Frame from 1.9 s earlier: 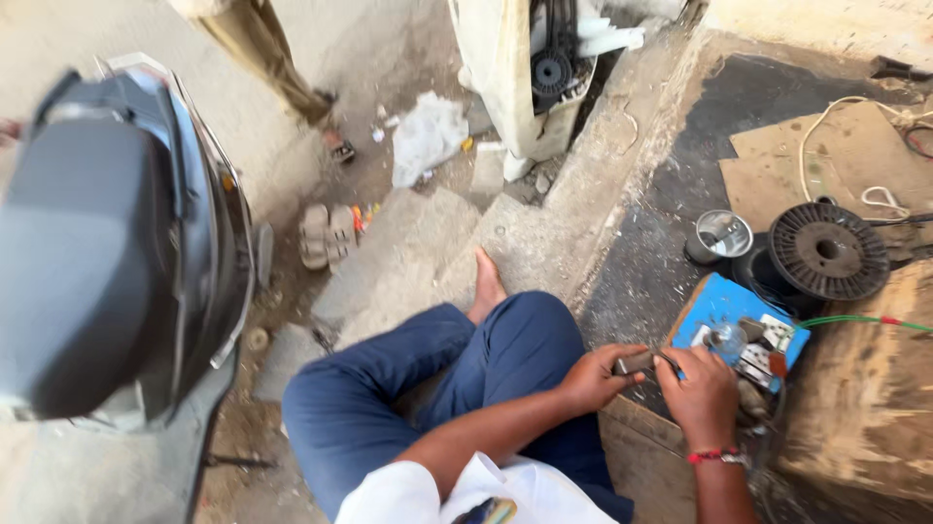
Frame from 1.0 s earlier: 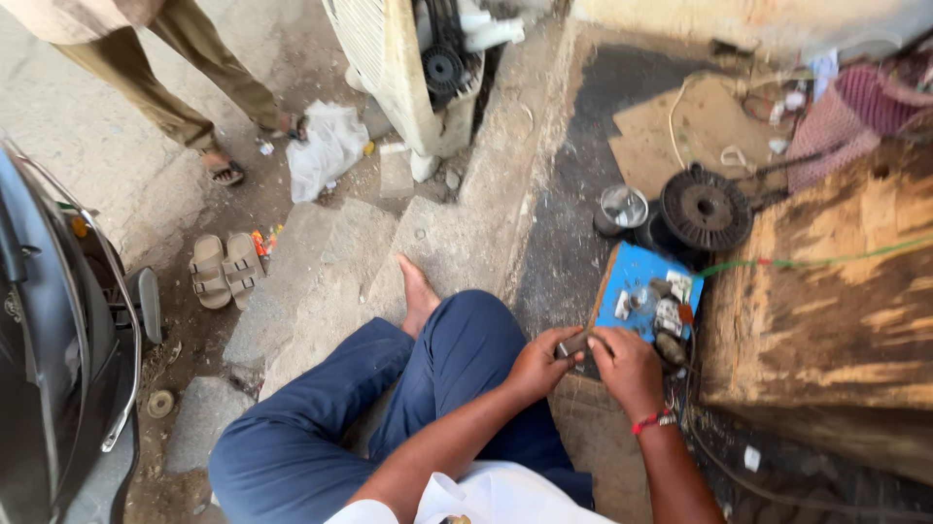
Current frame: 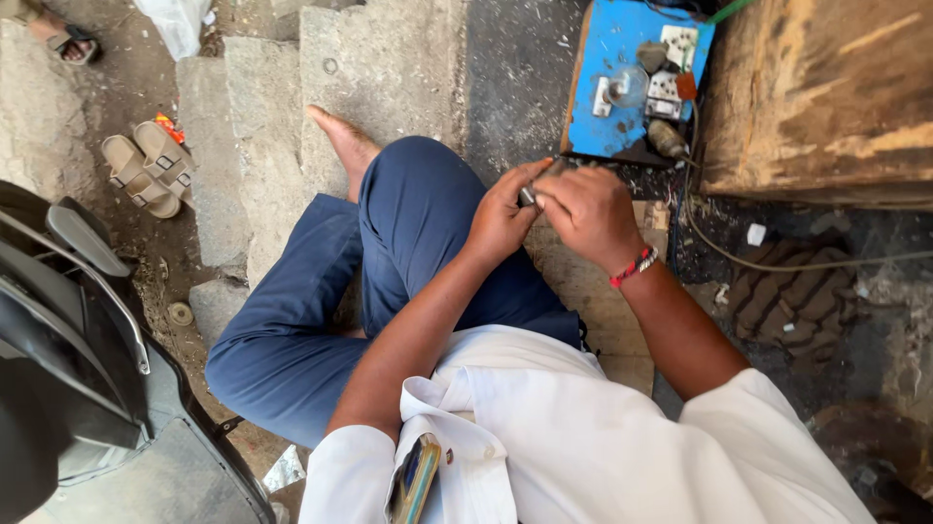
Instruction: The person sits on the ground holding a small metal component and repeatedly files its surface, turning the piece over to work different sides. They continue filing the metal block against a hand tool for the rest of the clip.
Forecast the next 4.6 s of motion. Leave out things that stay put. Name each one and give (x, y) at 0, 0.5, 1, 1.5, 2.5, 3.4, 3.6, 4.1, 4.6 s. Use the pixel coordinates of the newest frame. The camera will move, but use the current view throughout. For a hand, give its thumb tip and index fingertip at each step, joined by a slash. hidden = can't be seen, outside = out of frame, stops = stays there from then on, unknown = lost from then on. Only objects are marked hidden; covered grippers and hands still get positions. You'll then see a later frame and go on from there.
small rectangular metal block: (539, 183) (541, 182) (538, 187) (537, 188) (539, 179) (538, 180) (537, 180) (549, 177) (554, 140)
left hand: (546, 201)/(546, 161) (545, 201)/(549, 162) (546, 201)/(549, 163) (544, 201)/(548, 161) (546, 196)/(545, 157) (544, 196)/(543, 159) (546, 198)/(547, 157) (563, 187)/(565, 142) (572, 151)/(564, 116)
right hand: (543, 195)/(543, 184) (540, 195)/(540, 188) (542, 190)/(541, 179) (543, 190)/(542, 181) (546, 193)/(546, 184) (549, 186)/(550, 177) (547, 189)/(549, 180) (583, 146)/(589, 133) (573, 125)/(580, 106)

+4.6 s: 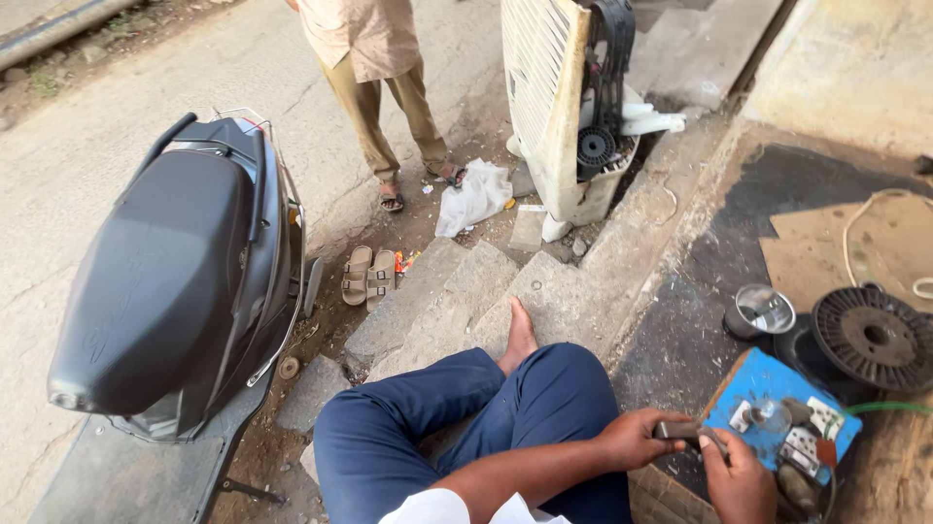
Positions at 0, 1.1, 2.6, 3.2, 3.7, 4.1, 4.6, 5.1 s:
small rectangular metal block: (678, 429) (658, 447) (671, 438) (671, 441) (678, 435) (680, 436) (675, 434) (667, 438)
dark folded piece of sandpaper: (717, 442) (690, 451) (703, 444) (705, 448) (699, 444) (712, 439) (702, 443) (686, 444)
left hand: (692, 448)/(694, 417) (666, 464)/(685, 428) (690, 456)/(693, 426) (686, 456)/(690, 426) (694, 453)/(698, 424) (694, 456)/(700, 423) (690, 453)/(695, 423) (686, 456)/(696, 424)
right hand: (700, 428)/(711, 418) (679, 448)/(689, 439) (689, 437)/(698, 429) (691, 441)/(699, 434) (688, 429)/(698, 417) (688, 420)/(698, 408) (685, 428)/(694, 416) (680, 431)/(689, 419)

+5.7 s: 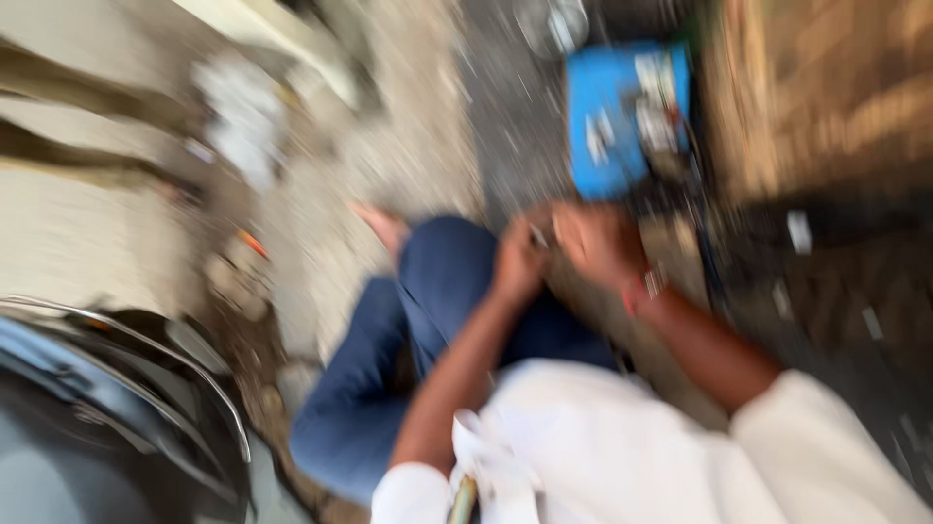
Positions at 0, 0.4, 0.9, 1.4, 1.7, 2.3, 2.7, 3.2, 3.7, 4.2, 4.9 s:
small rectangular metal block: (541, 233) (555, 229) (554, 229) (555, 232) (555, 232) (556, 233) (553, 232) (552, 231) (556, 216) (556, 227) (558, 230)
dark folded piece of sandpaper: (584, 202) (587, 210) hidden hidden hidden hidden hidden (623, 172) (625, 160) (626, 144) (581, 229)
left hand: (553, 236)/(554, 203) (566, 241)/(556, 209) (565, 242)/(554, 209) (561, 252)/(557, 212) (567, 246)/(558, 211) (568, 245)/(556, 211) (565, 246)/(555, 211) (564, 244)/(557, 215) (572, 222)/(560, 191) (571, 237)/(560, 204) (572, 239)/(562, 209)
right hand: (558, 229)/(556, 208) (577, 213)/(578, 204) (565, 232)/(565, 222) (568, 236)/(567, 227) (571, 232)/(570, 224) (574, 231)/(574, 225) (571, 233)/(570, 223) (615, 179)/(613, 176) outside (637, 137)/(621, 131) (576, 228)/(576, 216)

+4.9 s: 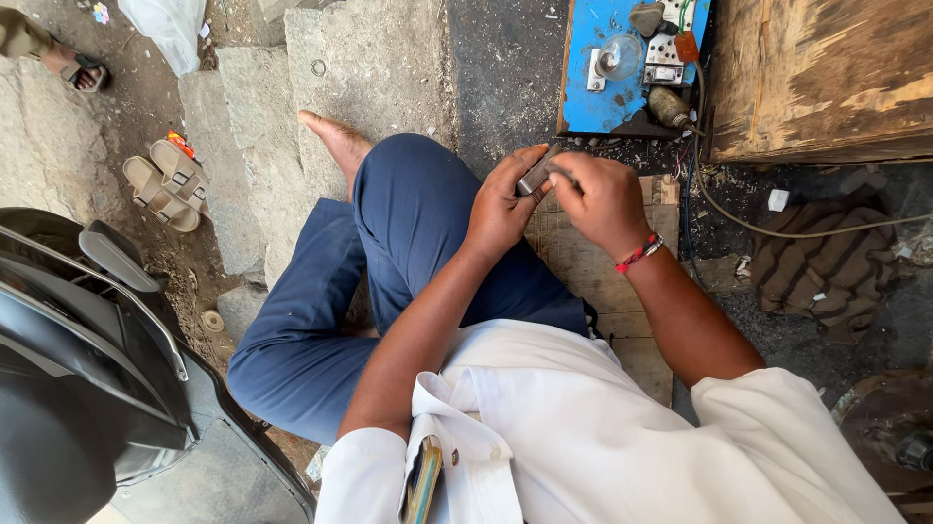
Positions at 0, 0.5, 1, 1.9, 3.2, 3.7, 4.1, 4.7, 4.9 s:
right hand: (558, 171)/(560, 157) (559, 167)/(560, 156) (548, 173)/(551, 162) (545, 169)/(546, 160) (541, 175)/(542, 166) (552, 174)/(551, 165) stops

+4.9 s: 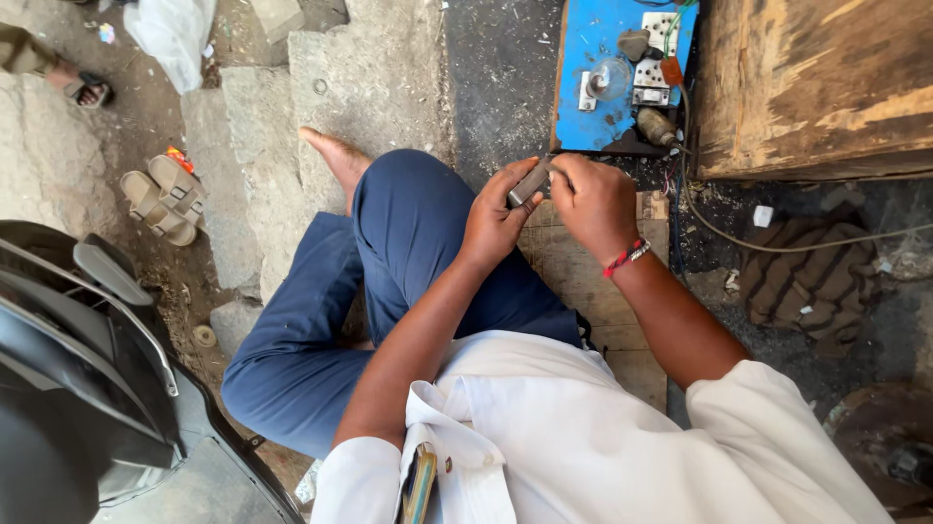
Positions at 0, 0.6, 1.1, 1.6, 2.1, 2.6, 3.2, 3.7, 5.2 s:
dark folded piece of sandpaper: (560, 173) (560, 173) (564, 169) (545, 190) (540, 193) (535, 196) (564, 175) (540, 195) (538, 185)
right hand: (547, 180)/(549, 174) (548, 179)/(549, 170) (552, 177)/(550, 169) (543, 181)/(544, 171) (538, 183)/(539, 175) (527, 203)/(528, 193) (569, 167)/(560, 171) (540, 195)/(542, 185) (545, 189)/(533, 171)

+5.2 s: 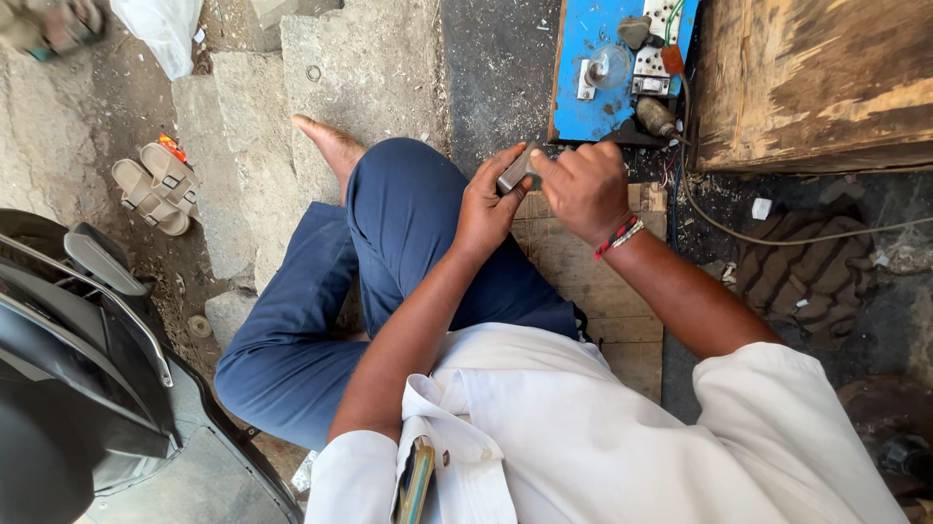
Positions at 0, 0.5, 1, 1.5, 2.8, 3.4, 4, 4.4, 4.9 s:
small rectangular metal block: (518, 170) (515, 170) (516, 171) (516, 171) (516, 176) (520, 174) (519, 176) (521, 178) (533, 183)
dark folded piece of sandpaper: (535, 176) hidden hidden hidden hidden (508, 203) (532, 177) (548, 160) (599, 150)
left hand: (529, 184)/(521, 146) (521, 191)/(522, 147) (523, 189)/(522, 149) (522, 190)/(522, 148) (520, 194)/(521, 154) (519, 195)/(522, 155) (527, 191)/(524, 154) (530, 193)/(527, 157) (543, 202)/(541, 155)
right hand: (542, 180)/(531, 162) (531, 183)/(526, 166) (537, 191)/(526, 173) (538, 189)/(523, 173) (539, 197)/(525, 180) (522, 206)/(511, 190) (538, 192)/(521, 178) (557, 169)/(548, 152) (590, 156)/(593, 134)

